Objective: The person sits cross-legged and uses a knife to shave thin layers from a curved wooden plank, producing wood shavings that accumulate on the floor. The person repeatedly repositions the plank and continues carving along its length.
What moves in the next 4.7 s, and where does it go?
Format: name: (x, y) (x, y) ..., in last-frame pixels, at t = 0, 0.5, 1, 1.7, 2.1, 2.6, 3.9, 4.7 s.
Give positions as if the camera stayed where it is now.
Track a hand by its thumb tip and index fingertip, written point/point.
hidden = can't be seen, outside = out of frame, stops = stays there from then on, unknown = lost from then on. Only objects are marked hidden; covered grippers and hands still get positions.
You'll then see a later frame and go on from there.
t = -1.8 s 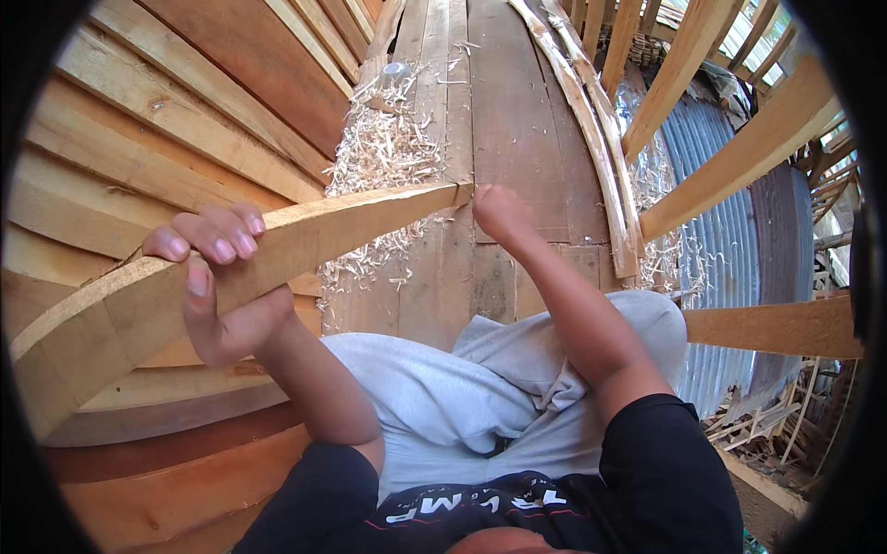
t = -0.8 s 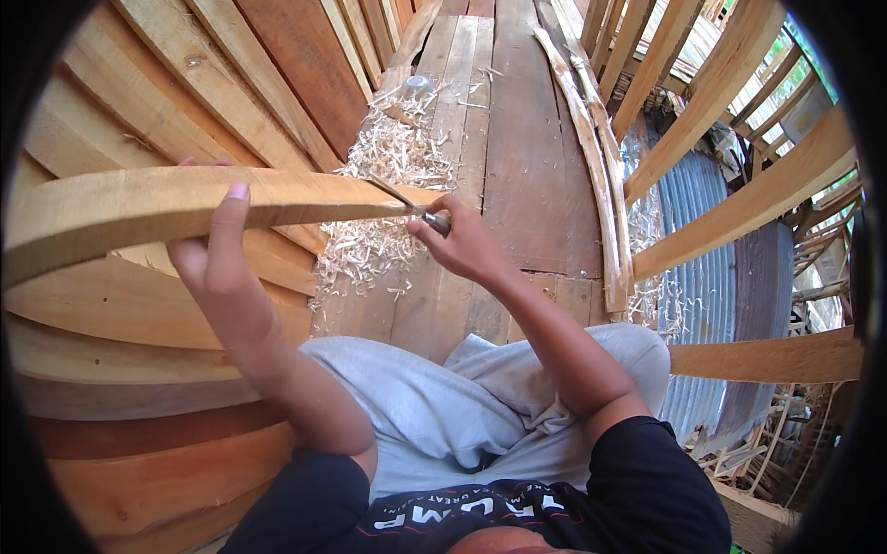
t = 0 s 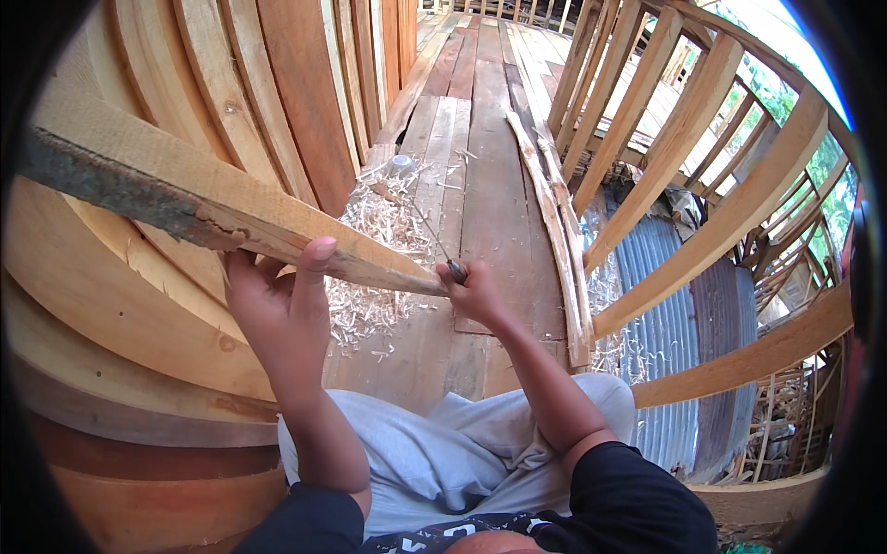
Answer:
long wooden plank with bark edge: (270, 222) (260, 222) (248, 236) (261, 236) (275, 237) (273, 235) (269, 234) (243, 243)
dark-handled knife: (441, 249) (423, 262) stops
left hand: (319, 230)/(256, 210) (337, 297)/(312, 223) (334, 249)/(407, 230) (140, 452)/(48, 308) unknown
right hand: (437, 277)/(438, 275) (430, 284)/(428, 278) (428, 285)/(426, 273) (430, 279)/(428, 268) (426, 281)/(424, 271) (425, 280)/(424, 267) (424, 276)/(425, 272) (421, 279)/(418, 270)

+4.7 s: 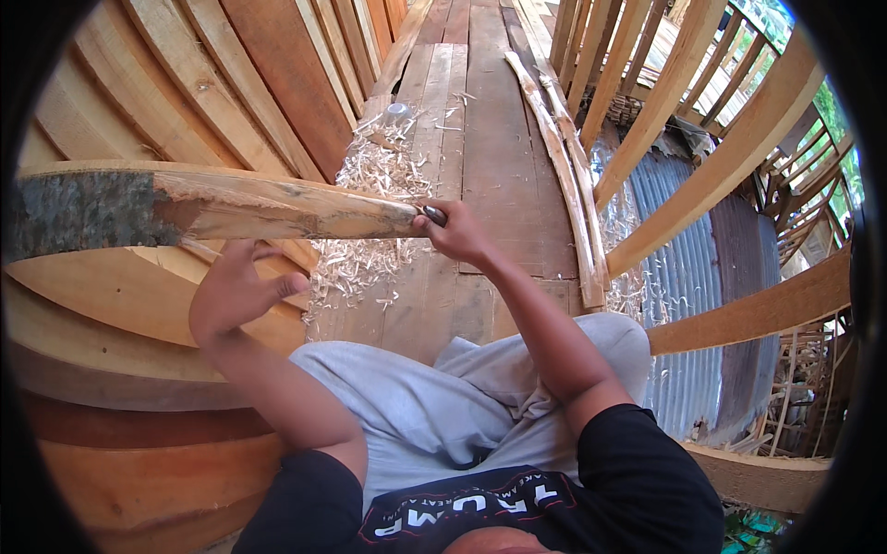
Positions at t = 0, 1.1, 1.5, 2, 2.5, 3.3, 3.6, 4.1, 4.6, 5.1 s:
long wooden plank with bark edge: (229, 205) (293, 114) (349, 88) (388, 62) (367, 65) (403, 69) (395, 67) (373, 69) (416, 67) (302, 101)
dark-handled knife: (420, 209) (388, 132) (399, 135) (441, 80) (414, 77) (477, 73) (436, 0) (436, 75) (481, 59) (705, 142)
left hand: (318, 262)/(291, 215) (349, 130)/(333, 128) (398, 111)/(368, 112) (404, 96)/(410, 96) (398, 98)/(393, 107) (463, 100)/(410, 99) (460, 99)/(405, 98) (451, 102)/(399, 103) (456, 100)/(425, 97) (352, 114)/(332, 105)
right hand: (415, 220)/(414, 213) (389, 173)/(374, 192) (387, 123)/(389, 136) (463, 26)/(412, 81) (423, 26)/(394, 91) (480, 16)/(477, 111) (456, 25)/(464, 124) (432, 22)/(438, 106) (495, 22)/(503, 92) (741, 146)/(697, 132)

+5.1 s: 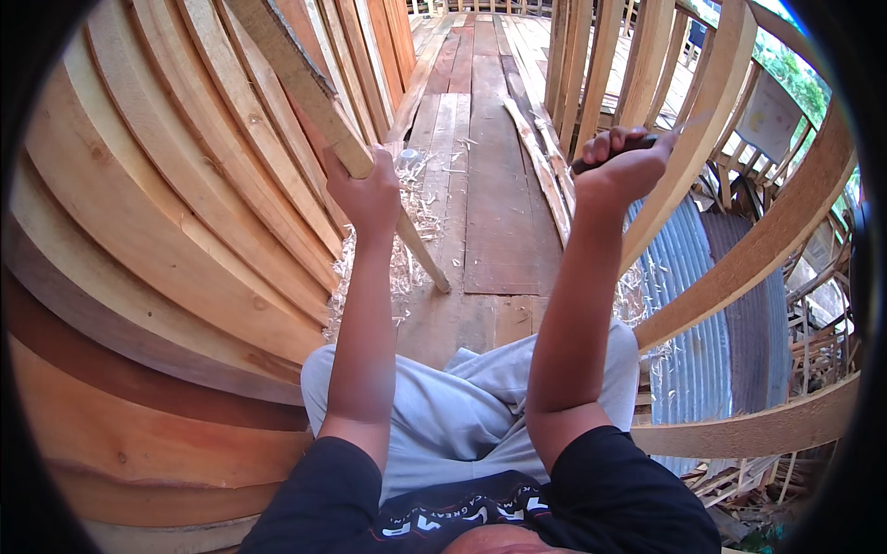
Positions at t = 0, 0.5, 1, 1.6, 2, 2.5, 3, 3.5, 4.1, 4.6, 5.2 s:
long wooden plank with bark edge: (340, 134) (330, 156) (304, 187) (342, 209) (342, 217) (349, 208) (339, 197) (334, 197) (340, 199) stops
dark-handled knife: (644, 143) (458, 180) (542, 202) (434, 252) (438, 247) (434, 264) (430, 257) (428, 262) (435, 258) (433, 258) (438, 264)
left hand: (376, 146)/(361, 139) (372, 157)/(357, 150) (339, 176)/(322, 166) (324, 187)/(326, 161) (326, 195)/(324, 178) (337, 175)/(323, 167) (368, 193)/(346, 173) (361, 199)/(340, 173) stops
right hand: (677, 139)/(635, 136) (473, 190)/(472, 196) (529, 195)/(530, 200) (446, 261)/(454, 270) (449, 263)/(455, 265) (445, 270)/(448, 288) (449, 266)/(449, 291) (441, 256)/(453, 281) (446, 259)/(453, 278) stops

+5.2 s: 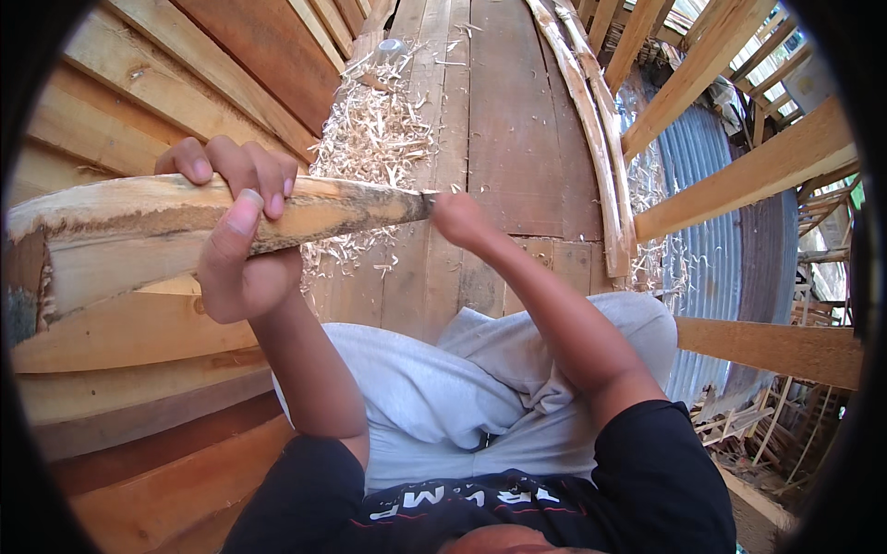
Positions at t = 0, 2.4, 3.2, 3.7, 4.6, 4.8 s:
long wooden plank with bark edge: (215, 222) (202, 242) (209, 249) (229, 230) (235, 220) (242, 222)
left hand: (244, 221)/(202, 166) (251, 260)/(205, 203) (239, 275)/(202, 208) (191, 216)/(181, 157) (194, 183)/(185, 185) (197, 191)/(185, 187)
right hand: (442, 196)/(449, 220) (450, 196)/(455, 214) (451, 198)/(467, 216) (440, 193)/(461, 221) (435, 189)/(441, 211) (434, 188)/(441, 209)

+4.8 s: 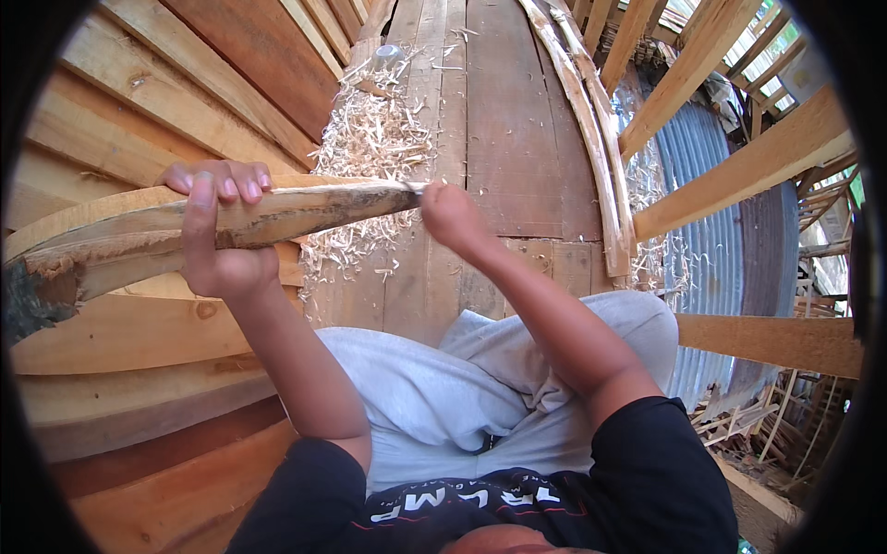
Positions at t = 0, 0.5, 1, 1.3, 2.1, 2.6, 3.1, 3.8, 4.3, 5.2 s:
long wooden plank with bark edge: (243, 224) (247, 229) (249, 238) (251, 224) (260, 229) (251, 232) (206, 254) (237, 233) (246, 225) (231, 233)
dark-handled knife: (416, 191) (425, 186) (439, 188) (421, 190) (437, 193) (427, 189) (382, 190) (426, 191) (434, 192) (347, 211)
left hand: (198, 194)/(187, 191) (214, 212)/(192, 195) (204, 222)/(184, 203) (201, 209)/(188, 196) (225, 207)/(198, 192) (212, 223)/(189, 203) (222, 253)/(197, 222) (201, 220)/(183, 205) (211, 194)/(194, 189) (196, 189)/(193, 195)
right hand: (434, 190)/(441, 211) (441, 187)/(447, 208) (454, 183)/(462, 204) (429, 186)/(436, 210) (444, 189)/(449, 209) (438, 195)/(443, 211) (428, 197)/(439, 216) (439, 191)/(447, 208) (442, 196)/(449, 211) (394, 205)/(400, 223)

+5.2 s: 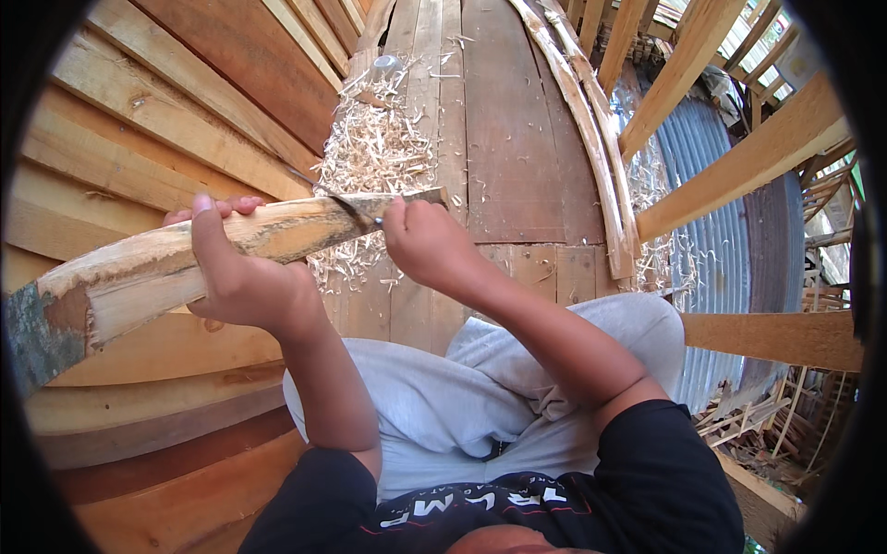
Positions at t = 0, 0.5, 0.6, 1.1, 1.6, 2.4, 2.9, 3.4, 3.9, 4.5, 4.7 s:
long wooden plank with bark edge: (243, 241) (215, 252) (214, 249) (195, 259) (177, 251) (195, 219) (219, 195) (233, 197) (257, 174) (172, 219) (158, 187)
dark-handled knife: (360, 217) (430, 202) (435, 201) (419, 204) (388, 194) (409, 185) (409, 164) (467, 205) (471, 204) (437, 188) (442, 203)
left hand: (207, 198)/(204, 203) (239, 187)/(220, 196) (241, 185)/(219, 196) (238, 192)/(223, 191) (254, 186)/(233, 189) (288, 170)/(227, 166) (302, 165)/(237, 152) (308, 169)/(255, 158) (322, 153)/(278, 146) (254, 167)/(228, 169) (250, 147)/(224, 145)
right hand: (407, 212)/(413, 229) (444, 197)/(446, 221) (455, 199)/(456, 220) (437, 193)/(446, 216) (419, 188)/(428, 211) (442, 183)/(448, 197) (447, 200)/(449, 216) (474, 216)/(479, 233) (473, 208)/(478, 234) (442, 197)/(448, 218) (443, 209)/(451, 234)

